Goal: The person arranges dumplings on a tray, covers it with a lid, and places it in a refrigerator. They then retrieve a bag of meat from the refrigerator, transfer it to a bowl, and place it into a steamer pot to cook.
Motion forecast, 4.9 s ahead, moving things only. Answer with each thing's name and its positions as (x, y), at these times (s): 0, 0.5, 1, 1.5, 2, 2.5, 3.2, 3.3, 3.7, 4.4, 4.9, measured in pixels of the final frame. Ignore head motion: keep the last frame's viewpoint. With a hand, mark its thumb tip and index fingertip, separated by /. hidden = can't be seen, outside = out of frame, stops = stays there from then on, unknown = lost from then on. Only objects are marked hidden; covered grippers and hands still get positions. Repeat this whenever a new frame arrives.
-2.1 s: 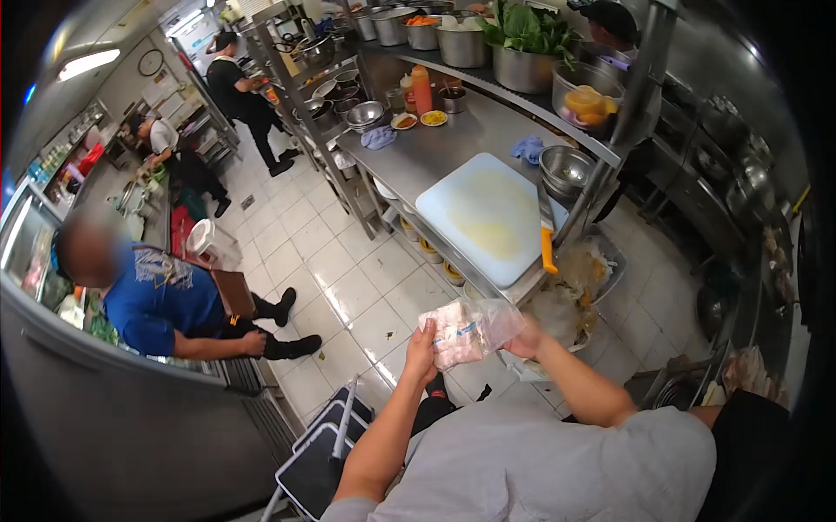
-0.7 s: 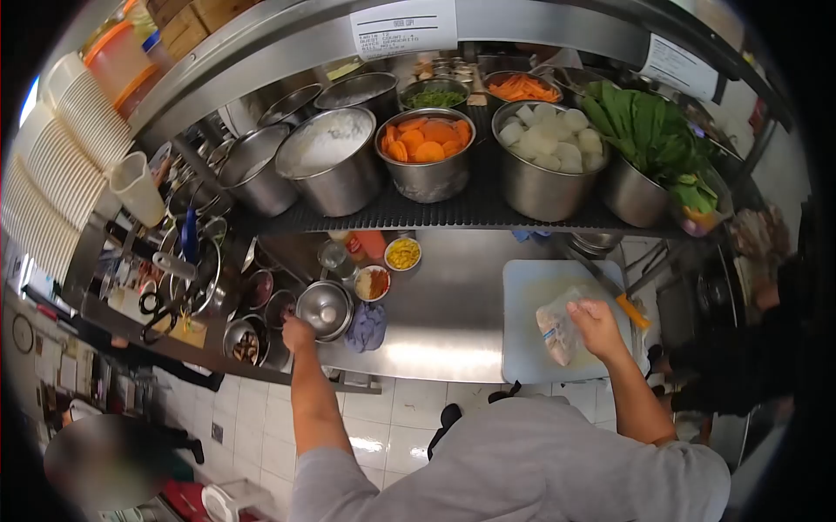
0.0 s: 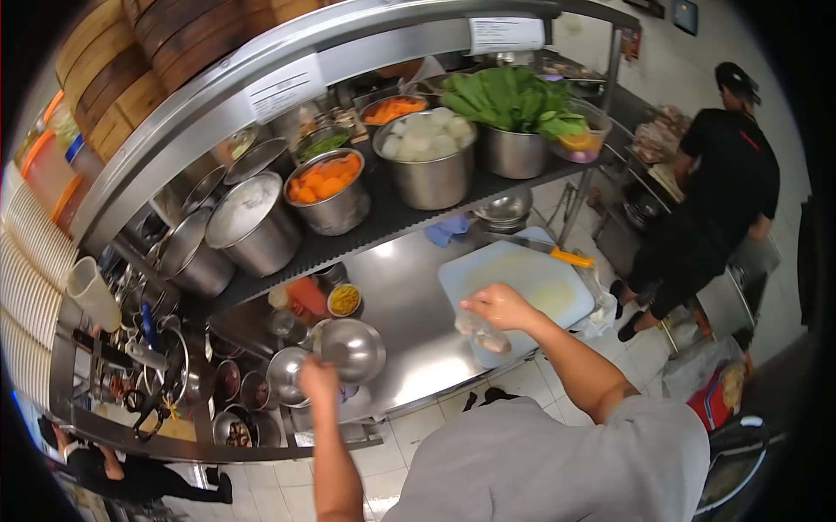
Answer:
clear plastic meat bag: (481, 330) (434, 335) (422, 342) (429, 336) (426, 321) (424, 320) (492, 315) (500, 314) (514, 297) (529, 292) (529, 296)
raw meat pieces: (486, 337) (453, 344) (421, 351) (429, 341) (431, 327) (442, 338) (489, 324) (498, 321) (510, 312) (527, 299) (529, 301)
small steel bowl: (350, 351) (424, 345) stops
left hand: (326, 364)/(316, 359) (433, 334)/(408, 316) (412, 311)/(411, 317) (416, 315)/(406, 319) (381, 311)/(377, 305) (424, 326)/(415, 313) (495, 299)/(496, 298) (501, 299)/(499, 299) (513, 291)/(509, 287) (467, 301)/(468, 297) (516, 289)/(512, 291)
right hand: (462, 305)/(479, 314) (408, 308)/(423, 316) (427, 333)/(410, 308) (430, 305)/(432, 301) (435, 294)/(431, 288) (429, 298)/(427, 290) (502, 306)/(501, 291) (508, 304)/(507, 293) (517, 293)/(518, 292) (555, 283)/(561, 284) (537, 281)/(535, 283)

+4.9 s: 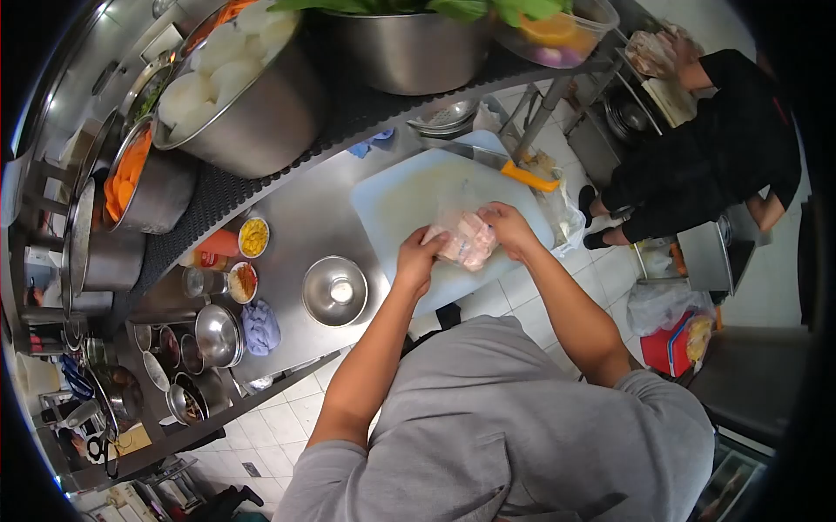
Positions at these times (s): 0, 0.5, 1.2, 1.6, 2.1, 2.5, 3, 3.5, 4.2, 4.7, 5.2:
clear plastic meat bag: (464, 235) (314, 281) (322, 276) (325, 274) (323, 267) (309, 272) (312, 279) (323, 278) (353, 258) (557, 206) hidden
raw meat pieces: (464, 241) (312, 286) (327, 288) (326, 289) (322, 277) (314, 285) (310, 300) (319, 294) (341, 275) (348, 283) (346, 283)
left hand: (443, 231)/(441, 226) (283, 275)/(293, 262) (330, 302)/(319, 275) (315, 314)/(307, 302) (298, 297)/(299, 295) (290, 292)/(290, 290) (290, 289)/(289, 285) (302, 284)/(292, 278) (330, 266)/(314, 255) (342, 293)/(331, 273) (334, 295)/(331, 270)
right hand: (476, 215)/(475, 212) (339, 251)/(334, 248) (326, 255)/(320, 253) (341, 250)/(333, 242) (340, 244)/(333, 238) (324, 245)/(313, 244) (322, 243)/(310, 234) (335, 290)/(346, 276) (373, 277)/(377, 266) (586, 213)/(587, 212) (554, 180)/(561, 176)

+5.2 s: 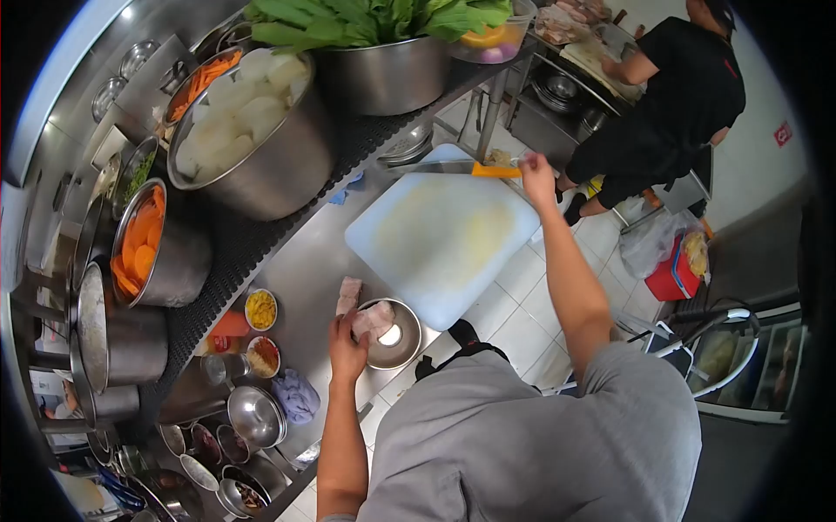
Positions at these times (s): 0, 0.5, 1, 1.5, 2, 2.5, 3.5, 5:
raw meat pieces: (371, 320) (363, 328) (371, 336) (374, 335) (384, 340) (384, 341) (375, 338) (347, 498)
small steel bowl: (387, 333) (387, 333) (387, 333) (387, 333) (387, 333) (387, 333) (386, 332) (353, 484)
left hand: (364, 335)/(353, 312) (360, 336)/(350, 313) (373, 347)/(363, 328) (375, 351)/(364, 334) (377, 342)/(367, 335) (364, 343)/(354, 328) (359, 341)/(346, 329) outside
right hand: (521, 163)/(525, 158) (378, 334)/(361, 313) (387, 341)/(374, 325) (400, 321)/(392, 309) (391, 338)/(380, 328) (377, 314)/(371, 310) (389, 320)/(383, 299) (351, 484)/(353, 477)

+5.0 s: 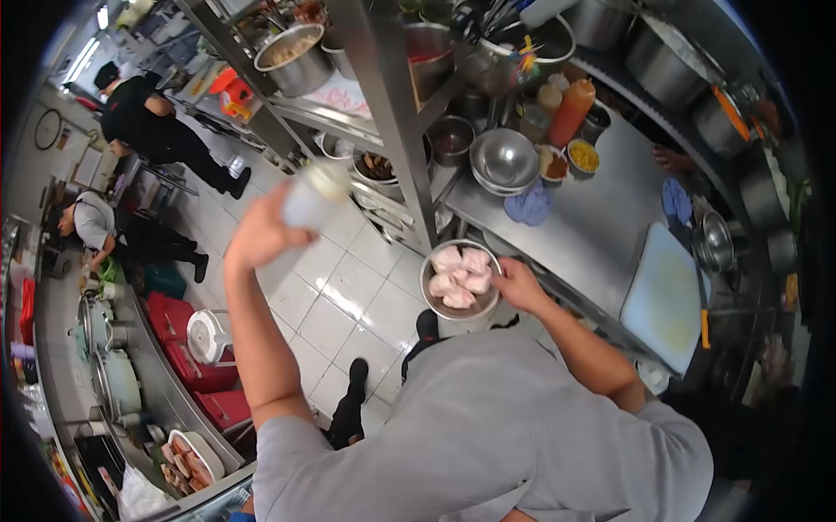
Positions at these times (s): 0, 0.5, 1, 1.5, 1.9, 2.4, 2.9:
raw meat pieces: (460, 277) (397, 256) (382, 241) (378, 259) (378, 249) (372, 244) (364, 225)
small steel bowl: (461, 279) (396, 259) (380, 244) (378, 262) (378, 251) (372, 245) (363, 226)
translucent white squeeze bottle: (311, 202) (296, 265) (310, 260) (218, 110) (305, 52) (344, 51) (344, 51)
left hand: (312, 239)/(307, 190) (310, 270)/(315, 249) (298, 278)/(302, 242) (234, 117)/(200, 95) (317, 45)/(282, 25) (318, 221)/(301, 211) (362, 241)/(368, 236)
right hand: (493, 279)/(496, 278) (424, 255)/(430, 256) (409, 240)/(414, 242) (406, 257)/(408, 258) (405, 247)/(407, 246) (396, 243)/(401, 244) (401, 255)/(403, 257)

